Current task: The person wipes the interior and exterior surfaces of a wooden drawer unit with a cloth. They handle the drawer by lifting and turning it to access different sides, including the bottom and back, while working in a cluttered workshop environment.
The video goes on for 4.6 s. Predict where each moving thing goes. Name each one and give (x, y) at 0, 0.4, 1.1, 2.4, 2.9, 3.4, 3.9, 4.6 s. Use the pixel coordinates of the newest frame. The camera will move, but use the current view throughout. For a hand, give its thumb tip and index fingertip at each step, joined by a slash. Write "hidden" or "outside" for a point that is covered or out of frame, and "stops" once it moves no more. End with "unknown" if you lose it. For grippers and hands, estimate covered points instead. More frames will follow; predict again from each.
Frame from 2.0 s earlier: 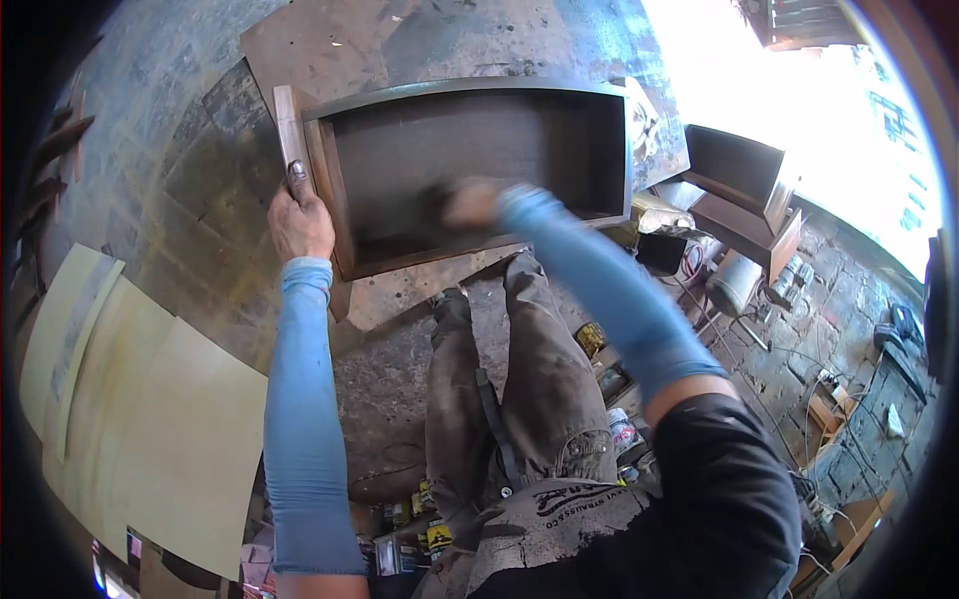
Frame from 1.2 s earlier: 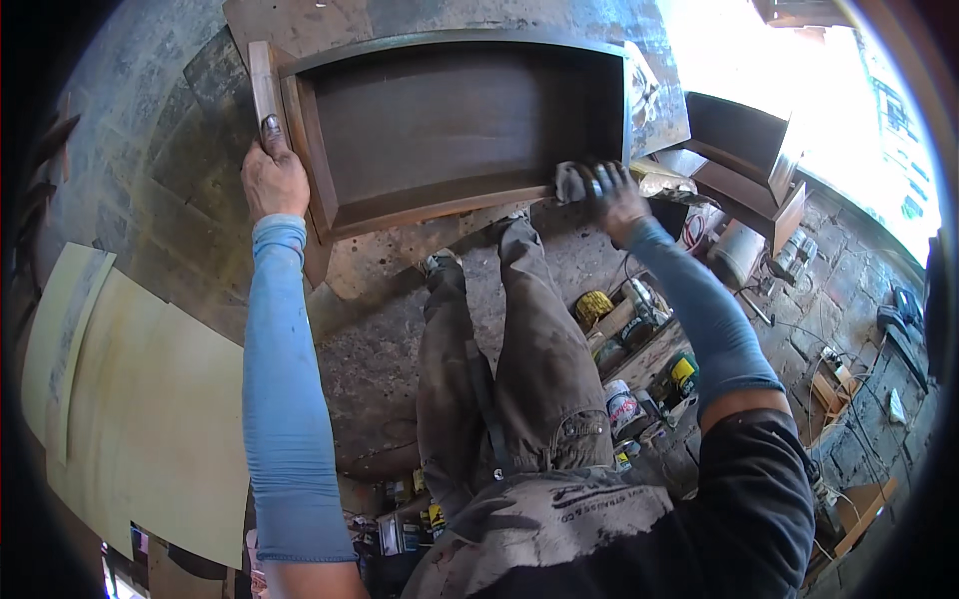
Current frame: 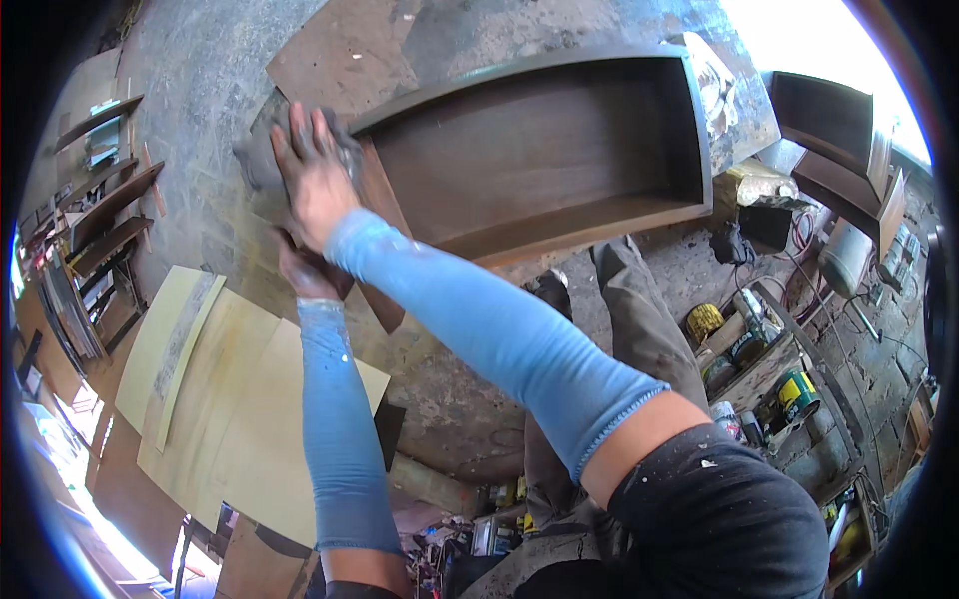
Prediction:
dark brown wooden drawer: (517, 165) (511, 167) (520, 173) (521, 157) (522, 172) (524, 188) (525, 192) (537, 207)
dark gray wiping cloth: (285, 154) (438, 339) (414, 215) (395, 79) outside (617, 72) (598, 77) (570, 284)
left hand: (267, 233)/(312, 200) (284, 183)/(317, 168) (305, 186)/(324, 205) (344, 164)/(345, 178) (340, 186)/(341, 204) (324, 187)/(325, 201) (335, 220)/(338, 220) (334, 222)/(334, 220)
right hand: (296, 225)/(296, 152) (440, 333)/(438, 276) (400, 218)/(395, 198) (393, 73)/(400, 72) outside (631, 72)/(640, 80) (616, 86)/(622, 86) (617, 283)/(596, 266)

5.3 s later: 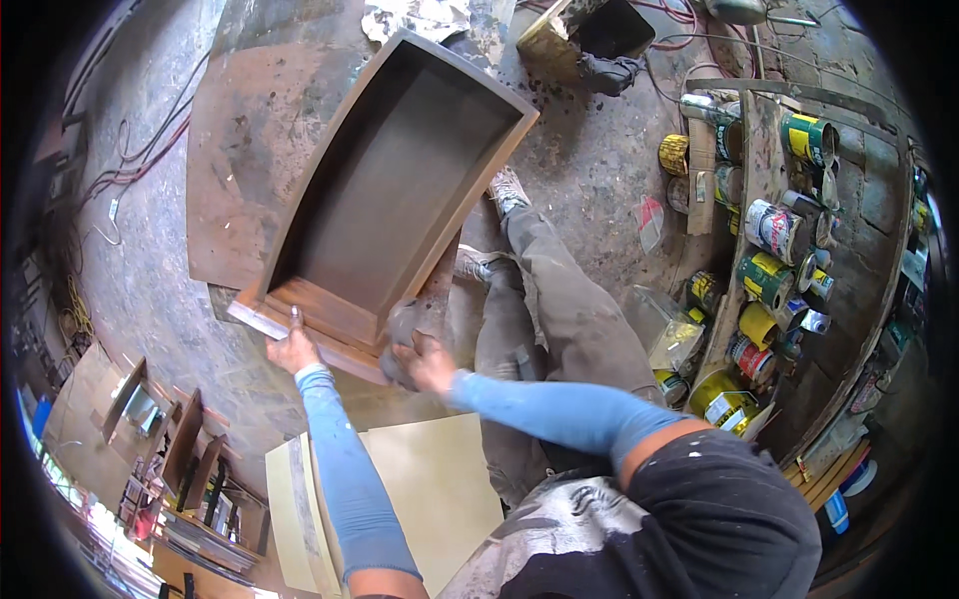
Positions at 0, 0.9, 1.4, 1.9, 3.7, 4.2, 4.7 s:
dark brown wooden drawer: (390, 202) (146, 194) (208, 220) (250, 237) (267, 286) (281, 294) (297, 304)
dark gray wiping cloth: (405, 341) (325, 203) (317, 206) (311, 154) (182, 113) (256, 142) (289, 111)
right hand: (403, 340)/(408, 330) (342, 183)/(318, 154) (321, 191)/(304, 188) (317, 177)/(291, 171) (215, 138)/(193, 146) (267, 160)/(252, 158) (275, 134)/(253, 140)

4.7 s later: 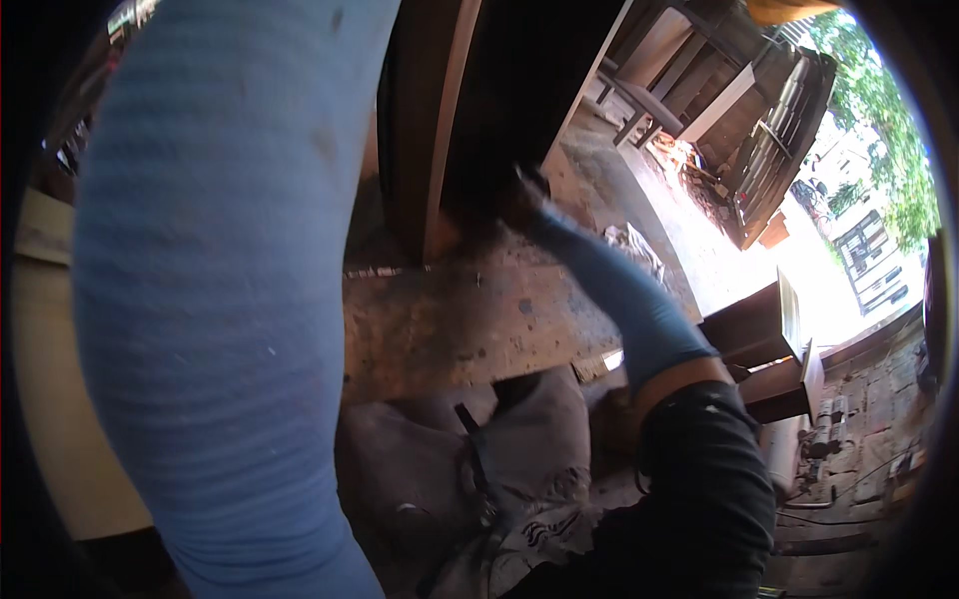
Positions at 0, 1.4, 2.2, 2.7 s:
dark brown wooden drawer: (494, 97) (314, 97) (413, 72) (413, 68)
dark gray wiping cloth: (514, 190) (475, 115) outside outside
right hand: (492, 182)/(486, 163) (446, 140)/(483, 66) outside outside

